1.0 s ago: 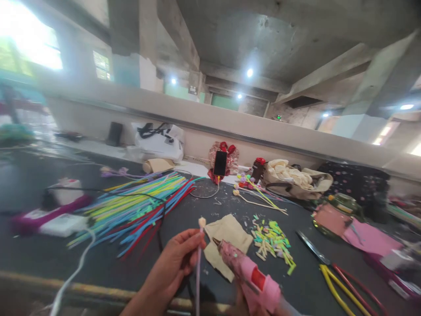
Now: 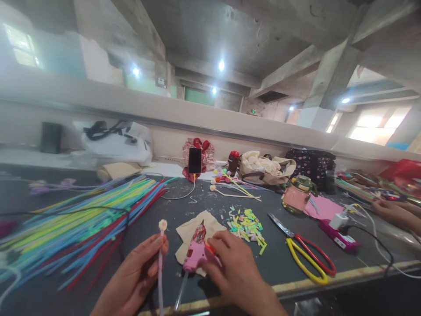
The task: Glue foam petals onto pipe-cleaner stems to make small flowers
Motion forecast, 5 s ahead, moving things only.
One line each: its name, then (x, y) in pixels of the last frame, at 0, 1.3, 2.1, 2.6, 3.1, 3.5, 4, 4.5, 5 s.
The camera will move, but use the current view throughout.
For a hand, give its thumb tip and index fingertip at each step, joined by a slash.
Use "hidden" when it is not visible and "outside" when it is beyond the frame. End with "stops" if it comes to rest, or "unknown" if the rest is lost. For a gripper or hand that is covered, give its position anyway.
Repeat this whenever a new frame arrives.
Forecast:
pink hot glue gun: (197, 252) (176, 257) stops
lilac pipe-cleaner stem with cream bud: (160, 263) hidden hidden (166, 295) (167, 301) (164, 300) (163, 289) (146, 270) (165, 265)
small cream foam petal: hidden (247, 233) hidden hidden hidden hidden hidden (194, 261) (195, 268)
right hand: (213, 260)/(211, 246) (249, 232)/(249, 237) (175, 281)/(172, 280) (174, 289)/(167, 285) (174, 284)/(172, 286) (176, 283)/(175, 288) (175, 270)/(173, 275) (197, 260)/(198, 268) (200, 266)/(199, 273)

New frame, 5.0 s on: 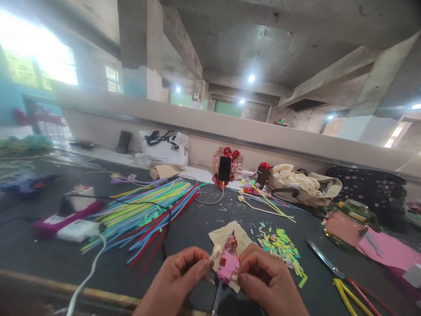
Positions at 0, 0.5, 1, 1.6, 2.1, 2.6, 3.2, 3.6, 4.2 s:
lilac pipe-cleaner stem with cream bud: (209, 266) (206, 275) (217, 281) (215, 282) (215, 282) (215, 280) (207, 289) (208, 293) (209, 300)
small cream foam petal: (236, 278) (231, 279) (224, 275) (223, 271) (222, 270) (221, 269) hidden hidden hidden
left hand: (214, 260)/(210, 274) (211, 268)/(207, 281) (220, 269)/(211, 288) (222, 275)/(212, 295) (220, 276)/(214, 297) (217, 274)/(211, 293) (207, 291)/(203, 301) (208, 294)/(206, 302) (208, 301)/(206, 309)
right hand: (239, 277)/(240, 285) (232, 276)/(234, 284) (227, 274)/(226, 282) (230, 270)/(225, 276) (231, 270)/(225, 275) (232, 271)/(224, 271) (224, 300)/(210, 268) (222, 299)/(214, 286) (215, 300)/(212, 288)

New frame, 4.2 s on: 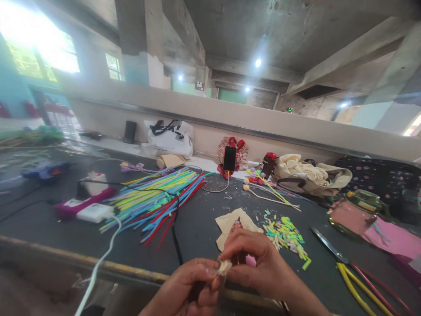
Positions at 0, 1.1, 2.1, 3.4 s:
left hand: (217, 276)/(216, 283) (222, 269)/(217, 284) (223, 270)/(223, 285) (216, 269)/(218, 277)
right hand: (224, 276)/(220, 265) (231, 279)/(226, 263) (233, 271)/(229, 264) (230, 269)/(225, 262)

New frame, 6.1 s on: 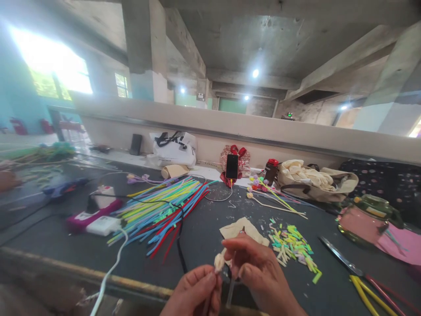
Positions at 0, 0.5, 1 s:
right hand: (244, 271)/(225, 249) (231, 258)/(225, 258) (226, 261)/(226, 273)

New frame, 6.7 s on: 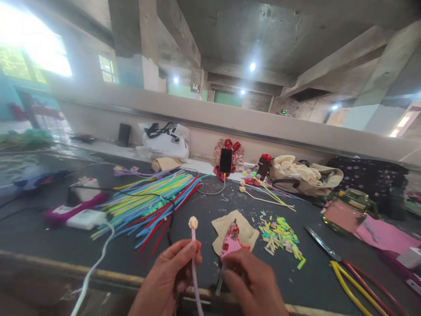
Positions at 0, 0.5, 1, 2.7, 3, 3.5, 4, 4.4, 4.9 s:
pink hot glue gun: (232, 246) (234, 248) (250, 242) hidden (246, 241) (243, 235) stops
lilac pipe-cleaner stem with cream bud: (194, 262) (212, 247) (213, 248) (207, 250) stops
left hand: (198, 247)/(198, 250) (222, 224)/(219, 231) (220, 225)/(220, 232) (218, 229)/(212, 235) stops
right hand: (225, 276)/(220, 271) (240, 263)/(236, 245) (254, 250)/(247, 246) unknown

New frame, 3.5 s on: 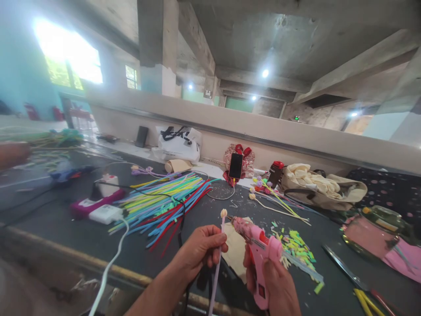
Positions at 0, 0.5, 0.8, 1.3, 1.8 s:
right hand: (262, 255)/(244, 261) (260, 256)/(246, 271) (260, 259)/(249, 278) stops

